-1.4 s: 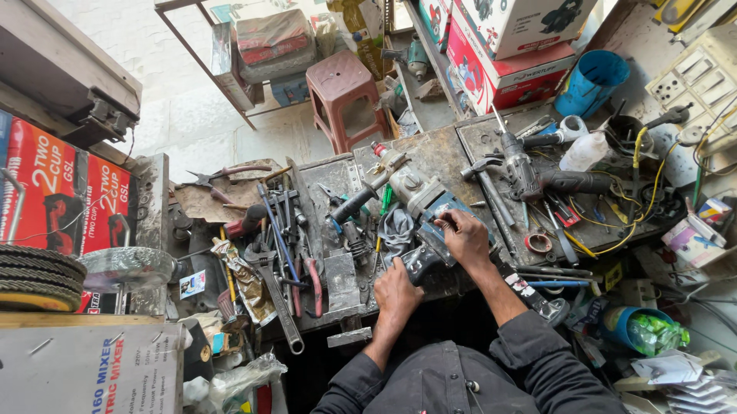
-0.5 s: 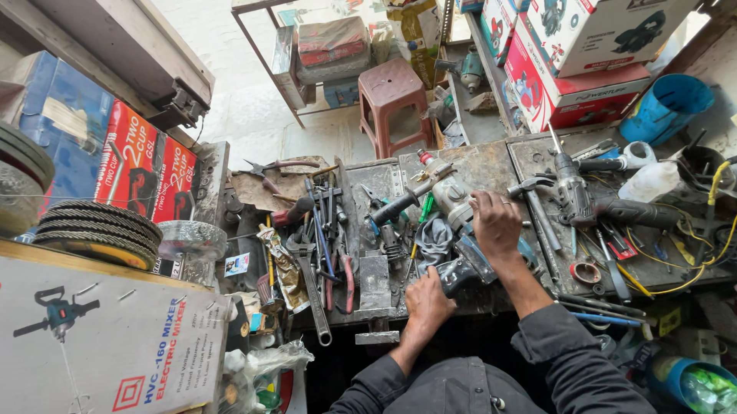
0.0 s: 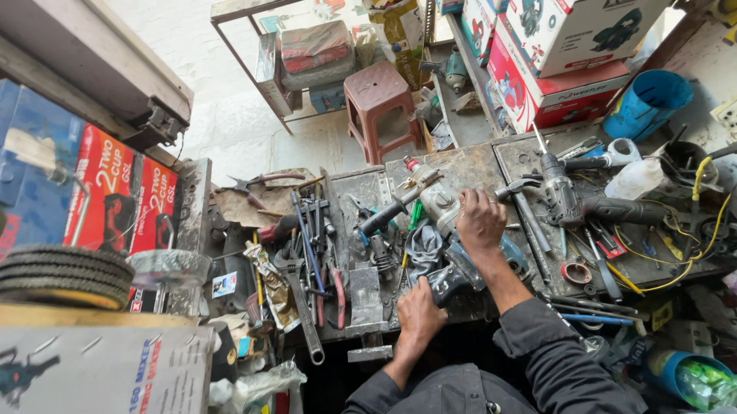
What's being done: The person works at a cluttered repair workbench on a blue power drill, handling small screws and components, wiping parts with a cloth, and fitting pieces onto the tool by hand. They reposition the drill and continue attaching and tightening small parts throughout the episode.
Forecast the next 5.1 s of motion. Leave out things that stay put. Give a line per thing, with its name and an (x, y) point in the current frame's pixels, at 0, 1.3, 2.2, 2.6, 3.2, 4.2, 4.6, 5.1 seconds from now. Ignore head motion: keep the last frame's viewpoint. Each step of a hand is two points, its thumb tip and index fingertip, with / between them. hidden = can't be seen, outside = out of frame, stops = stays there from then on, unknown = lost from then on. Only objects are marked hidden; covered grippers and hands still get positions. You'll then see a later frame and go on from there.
blue power drill: (454, 224) (457, 220) (464, 232) (462, 240) (456, 237) (461, 237) (463, 241) (469, 239)
right hand: (461, 196)/(464, 193) (470, 224)/(479, 228) (499, 219)/(504, 214) (490, 225)/(495, 222) (486, 232)/(487, 227) (482, 224)/(487, 229) (491, 230)/(494, 235) (500, 223)/(499, 225)

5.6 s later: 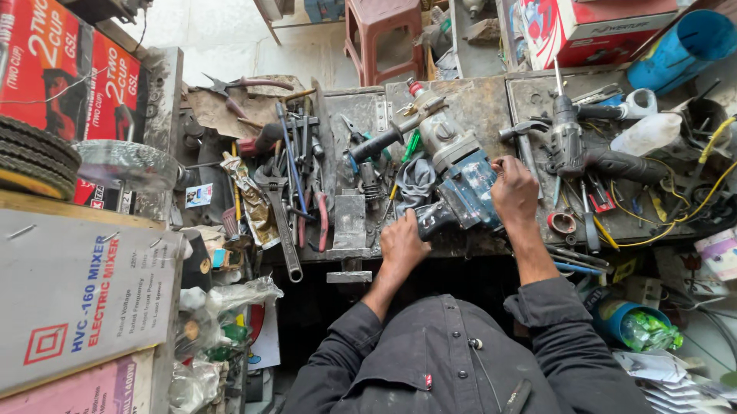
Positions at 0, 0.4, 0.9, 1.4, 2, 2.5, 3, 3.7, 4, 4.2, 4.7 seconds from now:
right hand: (498, 164)/(498, 164) (469, 189)/(468, 184) (472, 195)/(464, 188) (468, 200)/(456, 189) (466, 192)/(458, 184) (464, 189)/(460, 183) (451, 180)/(467, 174) (461, 181)/(474, 173) (458, 182)/(465, 173) (452, 190)/(454, 185) (529, 177)/(529, 172)

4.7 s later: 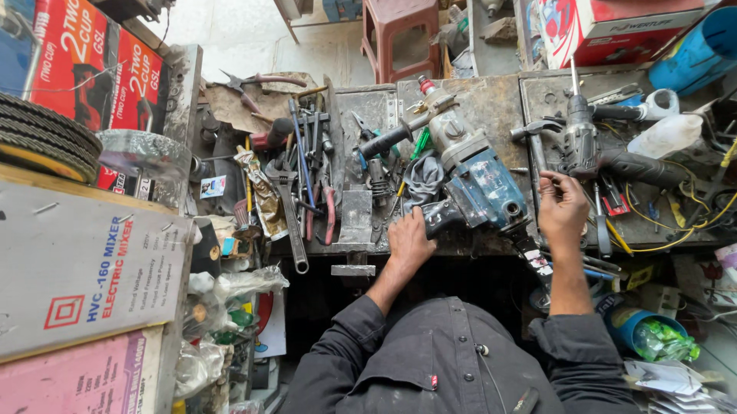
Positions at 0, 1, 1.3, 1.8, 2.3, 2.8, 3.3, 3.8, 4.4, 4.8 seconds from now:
blue power drill: (476, 173) (472, 178) (472, 178) (472, 178) (492, 161) (493, 159) (493, 156) (502, 162) stops
grey cloth rag: (424, 178) (424, 178) (424, 178) (424, 178) (424, 178) (436, 175) (400, 144) (453, 197) (432, 201) (450, 206)
left hand: (432, 241)/(418, 219) (418, 249)/(401, 223) (417, 250)/(401, 225) (409, 258)/(400, 226) (473, 227)/(472, 185) (429, 199)/(421, 171) (393, 147)/(388, 150) (446, 210)/(455, 204) (420, 209)/(427, 197) (441, 202)/(450, 190)
right hand: (542, 179)/(543, 173) (559, 183)/(560, 178) (569, 195)/(570, 190) (548, 210)/(553, 203) (465, 221)/(479, 187) (482, 187)/(496, 174) (478, 191)/(495, 172) (453, 236)/(455, 223) (437, 251)/(438, 230) (444, 255)/(447, 226)

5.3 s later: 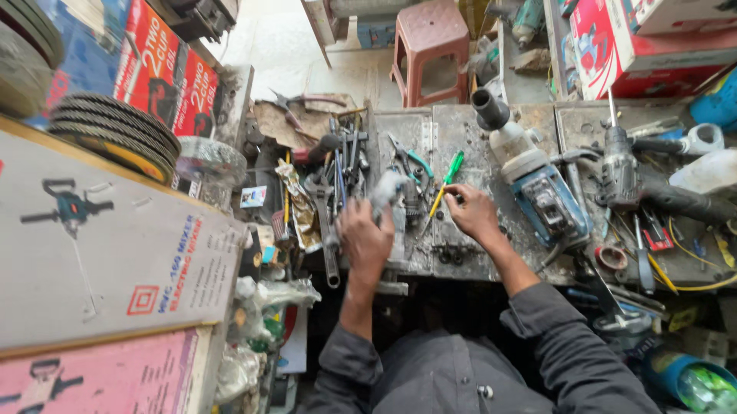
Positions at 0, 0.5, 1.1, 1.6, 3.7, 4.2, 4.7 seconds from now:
blue power drill: (538, 191) (538, 191) (538, 191) (538, 191) (538, 191) (538, 191) (512, 196)
grey cloth rag: (387, 198) (390, 214) (381, 213) (381, 212) (372, 230) stops
left hand: (385, 206)/(372, 210) (412, 239)/(390, 220) (388, 232)/(368, 218) (376, 228)/(358, 218) (435, 225)/(423, 224) (428, 233)/(420, 237) (468, 223)/(455, 207)
right hand: (444, 194)/(443, 187) (427, 191)/(434, 172) (415, 189)/(414, 184) (534, 267)/(533, 257) unknown

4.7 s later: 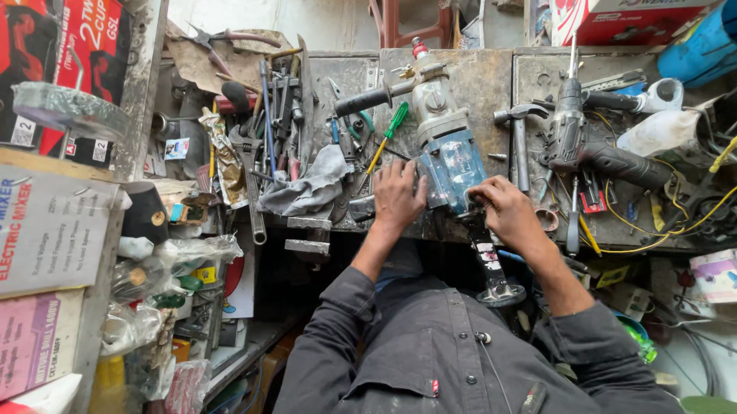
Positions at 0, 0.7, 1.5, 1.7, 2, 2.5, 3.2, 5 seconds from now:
left hand: (423, 178)/(410, 161) (436, 177)/(425, 158) (389, 203)/(372, 186) (390, 215)/(372, 192) (389, 221)/(377, 191) (384, 223)/(377, 191) (387, 223)/(380, 192) (375, 159)/(377, 164)

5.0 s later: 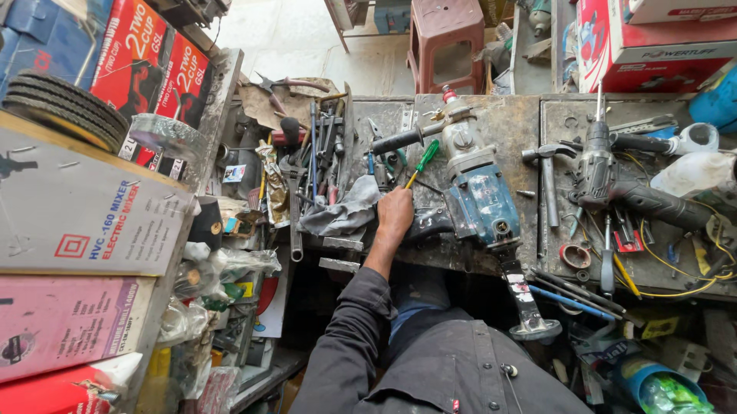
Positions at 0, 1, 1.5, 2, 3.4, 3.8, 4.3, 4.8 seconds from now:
left hand: (408, 195)/(409, 199) (423, 217)/(421, 210) (442, 229)/(441, 221) (448, 232)/(447, 225) (496, 240)/(502, 224) (497, 244)/(502, 231) (500, 239)/(502, 226) (498, 239)/(497, 223)

